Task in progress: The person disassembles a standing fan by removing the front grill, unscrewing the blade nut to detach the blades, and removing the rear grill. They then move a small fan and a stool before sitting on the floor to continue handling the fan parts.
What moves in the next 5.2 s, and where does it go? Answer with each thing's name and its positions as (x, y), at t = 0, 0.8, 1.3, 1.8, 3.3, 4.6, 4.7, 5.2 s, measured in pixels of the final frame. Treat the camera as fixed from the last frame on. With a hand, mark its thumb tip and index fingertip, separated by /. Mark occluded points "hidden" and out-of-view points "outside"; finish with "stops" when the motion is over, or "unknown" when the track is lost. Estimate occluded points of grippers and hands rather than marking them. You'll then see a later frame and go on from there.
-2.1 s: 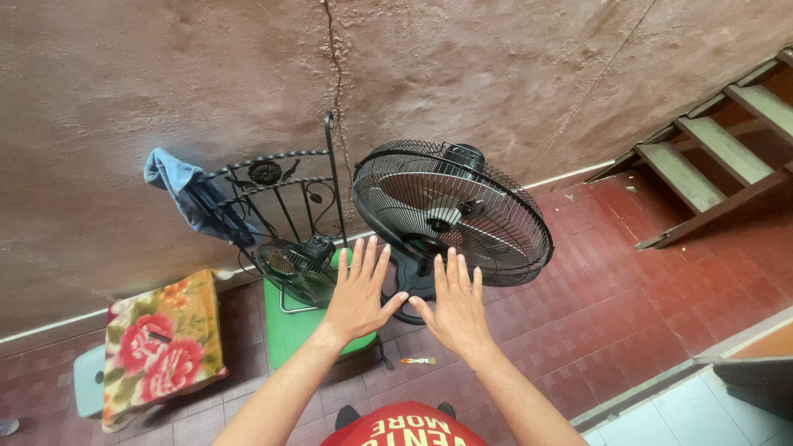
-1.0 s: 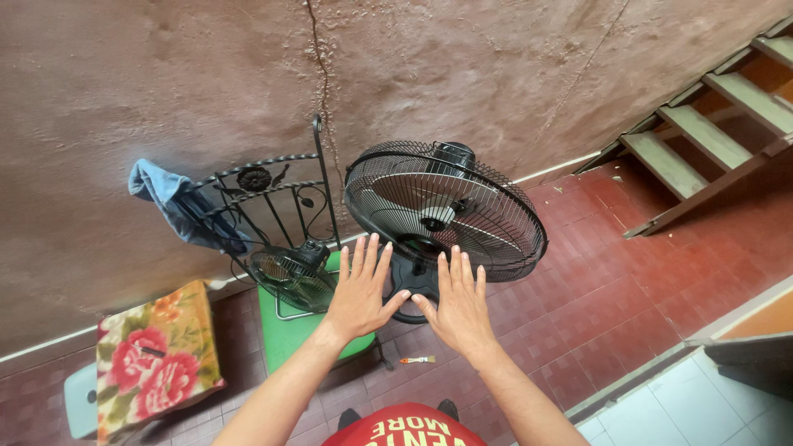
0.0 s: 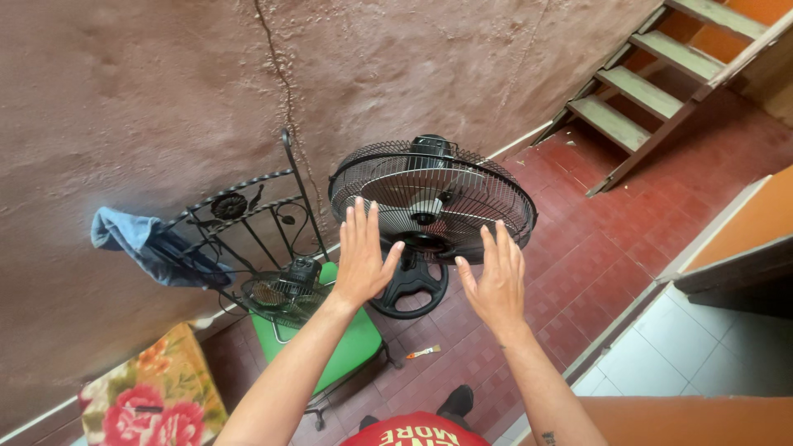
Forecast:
left hand: (400, 245)/(370, 204) (412, 212)/(366, 173) (398, 197)/(367, 169) (449, 188)/(425, 148) (342, 175)/(341, 170) (342, 162)/(333, 181) stops
right hand: (459, 260)/(487, 228) (493, 229)/(529, 195) (535, 221)/(536, 203) (543, 208)/(531, 206) (555, 204)/(547, 205) (556, 208)/(546, 213) stops

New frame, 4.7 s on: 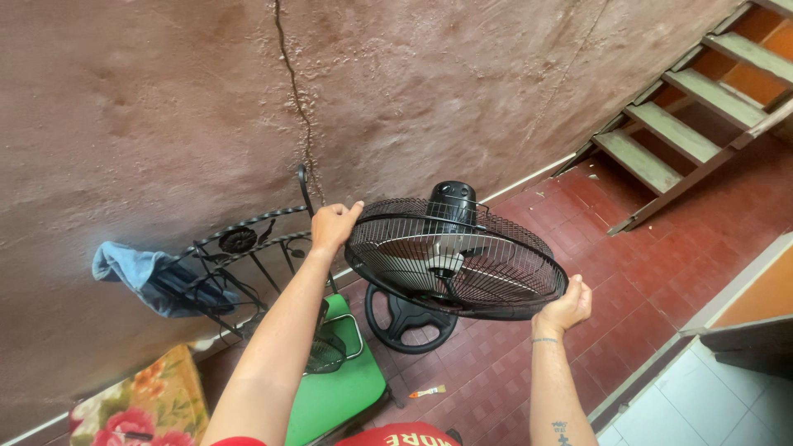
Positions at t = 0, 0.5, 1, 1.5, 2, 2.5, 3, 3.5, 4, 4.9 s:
black wire front fan grill: (451, 270) (453, 273) (453, 274) (454, 286) (448, 333) (444, 408) outside outside outside outside
left hand: (361, 203)/(350, 224) (361, 200)/(352, 219) (351, 206)/(351, 213) (347, 219)/(354, 212) (344, 268)/(355, 266) (340, 323)/(352, 320) (336, 393)/(339, 389) outside/(325, 409) outside/(289, 442) outside
right hand: (581, 278)/(570, 279) (583, 280)/(571, 281) (582, 285)/(571, 285) (583, 302)/(574, 302) (582, 361)/(573, 360) outside outside outside outside outside

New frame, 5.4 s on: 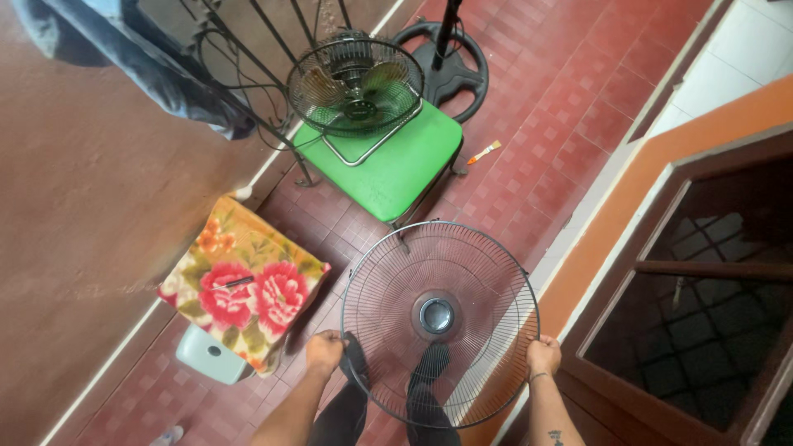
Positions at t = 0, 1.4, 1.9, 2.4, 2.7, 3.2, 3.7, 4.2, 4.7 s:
black wire front fan grill: (437, 318) (529, 189) (598, 88) outside outside outside outside outside outside
left hand: (347, 341)/(344, 335) (404, 203)/(401, 198) (473, 84)/(469, 80) (537, 2)/outside outside outside outside outside outside
right hand: (534, 337)/(536, 333) (647, 225)/(654, 217) (701, 141)/(709, 139) (769, 7)/(780, 6) outside outside outside outside outside

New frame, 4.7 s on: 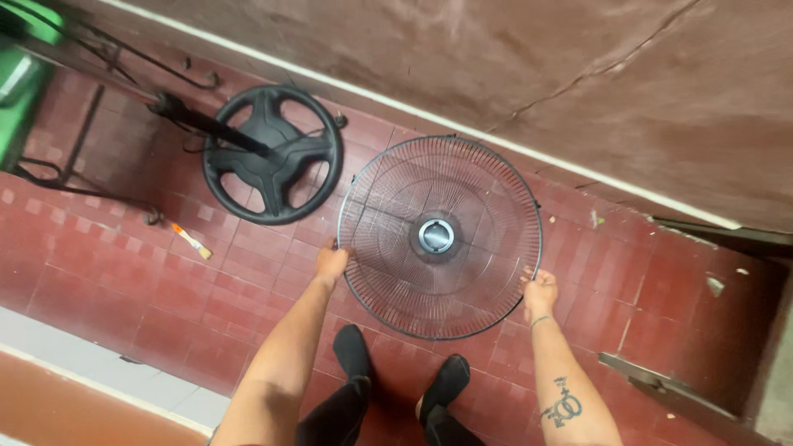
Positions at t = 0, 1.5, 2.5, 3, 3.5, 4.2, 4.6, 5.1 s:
black wire front fan grill: (437, 237) (420, 234) stops
black standing fan with rear grill: (211, 126) (211, 126) (211, 126) outside outside outside outside outside
left hand: (350, 251)/(342, 237) (342, 257)/(296, 220) outside unknown
right hand: (531, 276)/(533, 265) (405, 278)/(434, 229) outside unknown

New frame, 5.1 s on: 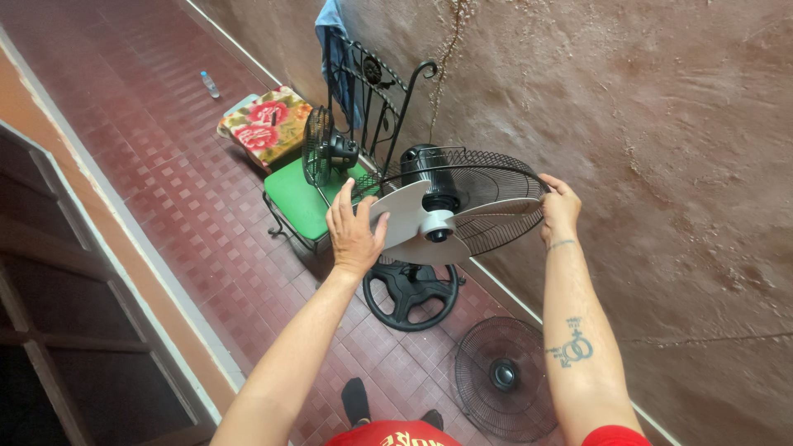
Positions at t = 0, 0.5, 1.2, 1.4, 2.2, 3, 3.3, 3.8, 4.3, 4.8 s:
grey three-blade fan propeller: (436, 224) (436, 224) (468, 200) (466, 199) (437, 238) (438, 235) (439, 235) (437, 236) (438, 236) (440, 244)
left hand: (386, 216)/(373, 197) (386, 219)/(368, 208) (415, 248)/(438, 225) (419, 233)/(434, 215) (431, 197)/(440, 187) (432, 198)/(444, 188) (435, 198)/(444, 190) (435, 206)/(441, 192) (434, 204)/(443, 195) (438, 217)/(447, 201)
right hand: (541, 198)/(541, 174) (460, 255)/(462, 257) (434, 235)/(445, 229) (426, 226)/(442, 220) (431, 199)/(448, 198) (433, 203)/(448, 200) (436, 201)/(447, 201) (439, 203)/(446, 202) (439, 215)/(453, 212) (440, 211)/(463, 208)

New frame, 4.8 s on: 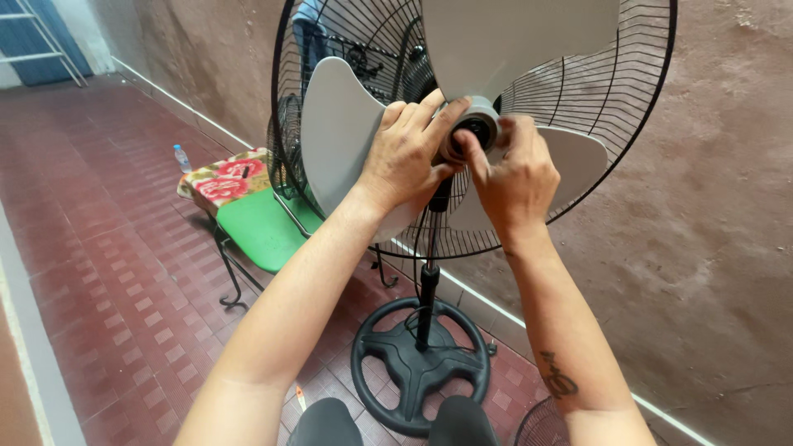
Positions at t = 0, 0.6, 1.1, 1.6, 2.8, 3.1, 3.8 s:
left hand: (454, 169)/(465, 100) (442, 162)/(458, 95) (443, 148)/(459, 88) (442, 149)/(461, 86) (440, 148)/(461, 91) (438, 150)/(461, 92) (440, 154)/(460, 95)
right hand: (456, 137)/(498, 122) (453, 146)/(479, 120) (450, 140)/(477, 126) (457, 148)/(478, 130) (444, 148)/(484, 140) (451, 153)/(472, 132) (453, 146)/(486, 135)

